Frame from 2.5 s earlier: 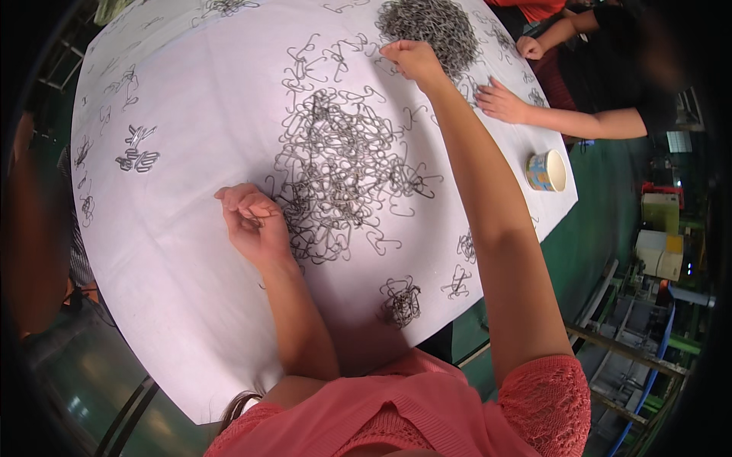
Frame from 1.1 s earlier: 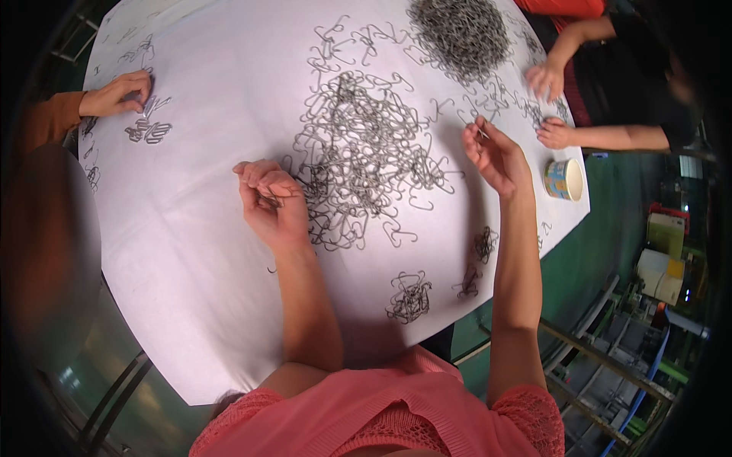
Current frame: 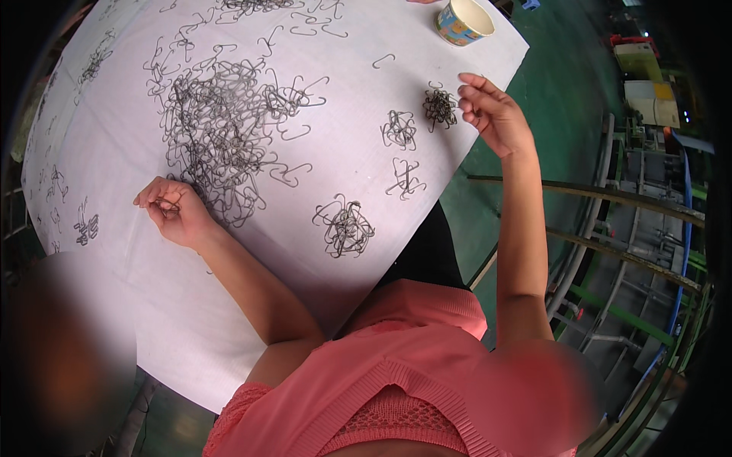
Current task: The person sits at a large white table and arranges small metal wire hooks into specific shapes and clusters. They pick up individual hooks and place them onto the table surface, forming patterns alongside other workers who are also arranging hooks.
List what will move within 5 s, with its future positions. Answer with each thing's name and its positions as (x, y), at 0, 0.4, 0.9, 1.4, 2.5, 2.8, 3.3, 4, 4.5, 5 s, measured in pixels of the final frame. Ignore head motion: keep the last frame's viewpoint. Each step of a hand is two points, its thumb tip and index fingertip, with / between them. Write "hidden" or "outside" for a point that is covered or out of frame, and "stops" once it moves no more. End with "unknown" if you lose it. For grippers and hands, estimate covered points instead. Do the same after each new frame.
large tangle of wire hooks: (220, 131) (220, 131) (220, 131) (223, 129) (226, 57) (227, 63) stops
left hand: (144, 201)/(136, 206) (147, 204)/(137, 204) (148, 211)/(139, 213) (146, 213)/(137, 214) (145, 217)/(135, 220) (136, 198)/(132, 186) (364, 180)/(351, 191) (119, 273)/(125, 246) (122, 258)/(129, 235) (120, 252)/(129, 230)
right hand: (470, 89)/(459, 79) (426, 95)/(426, 82) (313, 4)/outside (266, 169)/(258, 128) (232, 7)/outside (299, 41)/(281, 25) (448, 175)/(442, 163) (243, 221)/(226, 219) (206, 194)/(202, 196) (223, 184)/(222, 182)

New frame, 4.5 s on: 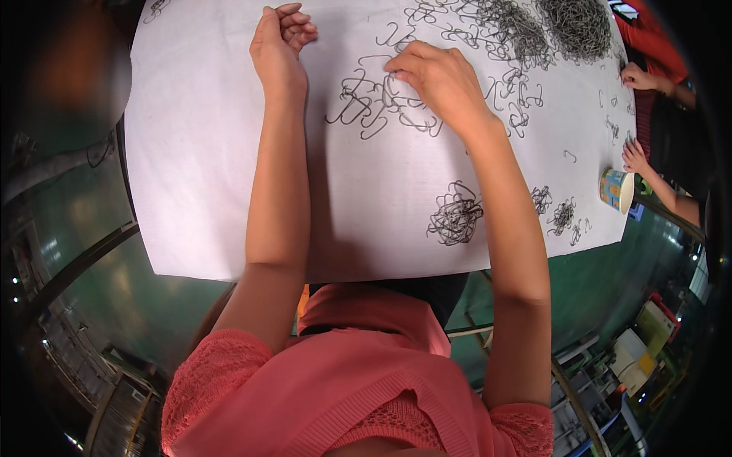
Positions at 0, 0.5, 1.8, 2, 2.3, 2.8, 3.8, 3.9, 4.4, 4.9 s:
large tangle of wire hooks: (511, 32) (511, 32) (511, 32) (511, 32) (511, 32) (511, 32) (485, 16) (487, 20) (524, 18) (517, 12)
loose cluster of wire hooks: (366, 101) (366, 101) (366, 101) (366, 101) (399, 62) (379, 70) stops
left hand: (265, 13)/(297, 9) (272, 7)/(302, 5) (268, 8)/(295, 3) (246, 16)/(273, 6) (240, 24)/(256, 12) (245, 21)/(261, 8) (235, 30)/(248, 23) stops
right hand: (405, 72)/(398, 68) (418, 83)/(420, 81) (546, 184)/(549, 182) (441, 136)/(436, 124) (447, 89)/(427, 73) (388, 141)/(386, 124) (505, 31)/(511, 15) (507, 31)/(512, 16) (554, 15)/(556, 5) (545, 11)/outside

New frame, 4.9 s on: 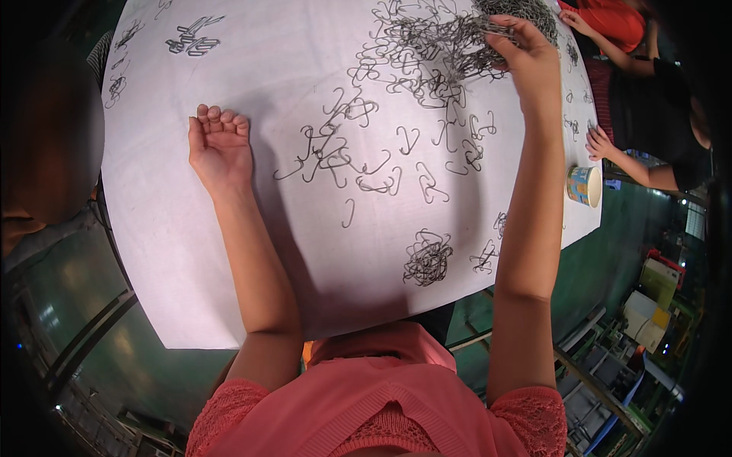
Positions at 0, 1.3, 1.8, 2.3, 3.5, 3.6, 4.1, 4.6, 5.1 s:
large tangle of wire hooks: (460, 46) (428, 75) (428, 75) (428, 75) (493, 72) (500, 74) (490, 79) (475, 79) (361, 141)
single wire hook: hidden (434, 101) (529, 249) (502, 231) hidden hidden hidden hidden hidden
right hand: (488, 40)/(490, 23) (445, 88)/(439, 94) (530, 250)/(535, 243) (499, 237)/(505, 232) (498, 46)/(504, 37) (511, 48)/(516, 40) (517, 57)/(522, 47) (503, 69)/(506, 47) (415, 72)/(418, 58)

